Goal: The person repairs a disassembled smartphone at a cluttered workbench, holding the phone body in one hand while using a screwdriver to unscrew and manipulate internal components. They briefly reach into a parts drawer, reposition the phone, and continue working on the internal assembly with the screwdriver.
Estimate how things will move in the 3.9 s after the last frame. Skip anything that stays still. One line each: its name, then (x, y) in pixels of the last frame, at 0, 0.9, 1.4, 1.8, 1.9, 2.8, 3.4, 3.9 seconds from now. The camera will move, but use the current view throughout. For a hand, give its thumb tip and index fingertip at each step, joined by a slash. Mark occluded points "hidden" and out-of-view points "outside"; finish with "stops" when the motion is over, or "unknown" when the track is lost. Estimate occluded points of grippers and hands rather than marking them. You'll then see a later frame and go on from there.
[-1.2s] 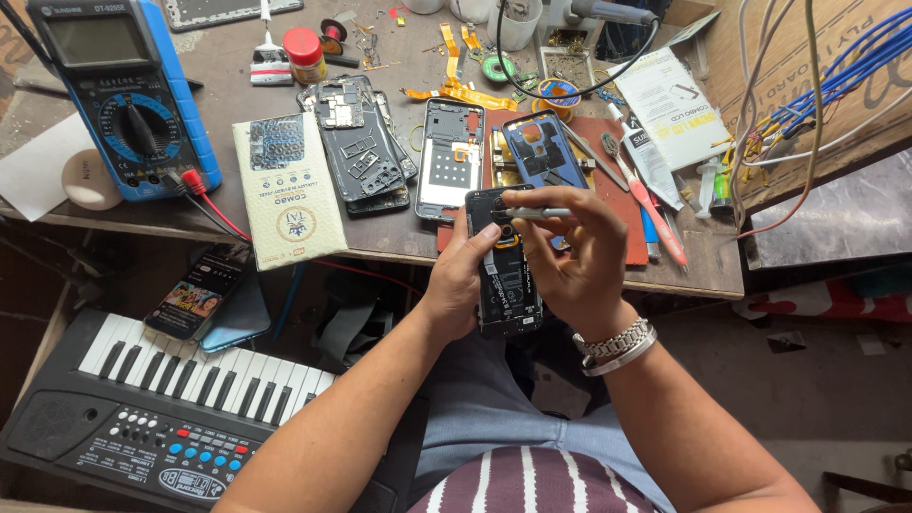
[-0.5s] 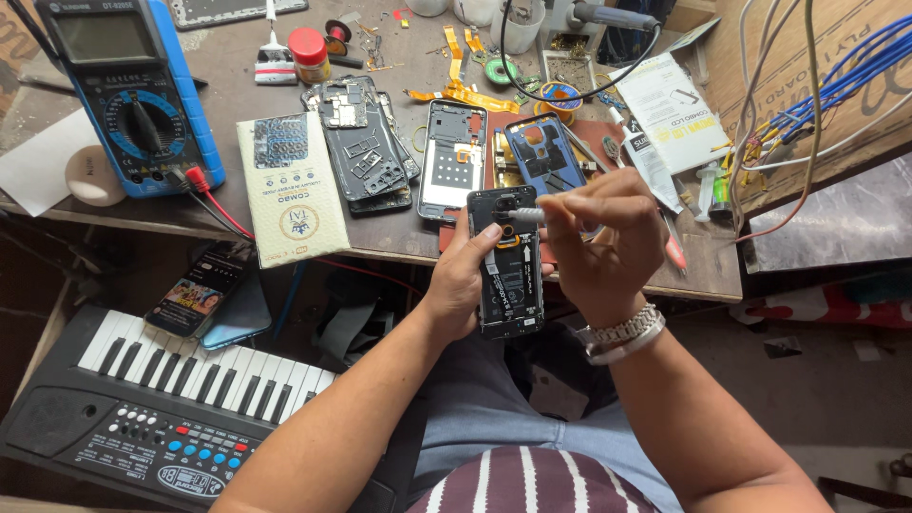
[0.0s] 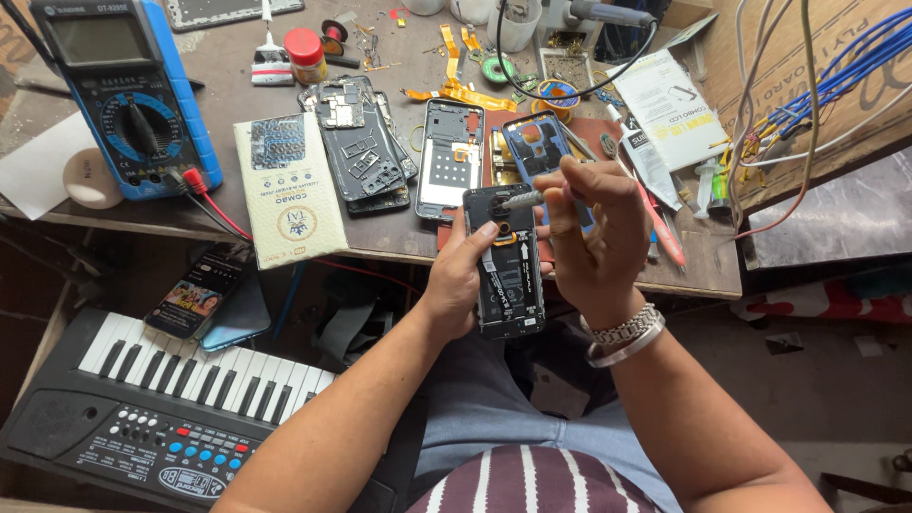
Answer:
silver precision screwdriver with pink cap: (536, 198) (633, 156) (629, 156) (632, 162) (628, 167) (585, 181) (572, 200) (561, 194)
right hand: (548, 190)/(566, 163) (611, 168)/(680, 120) (604, 168)/(669, 121) (605, 171)/(694, 130) (598, 177)/(690, 135) (558, 195)/(634, 152) (544, 203)/(583, 180) (560, 175)/(599, 163)

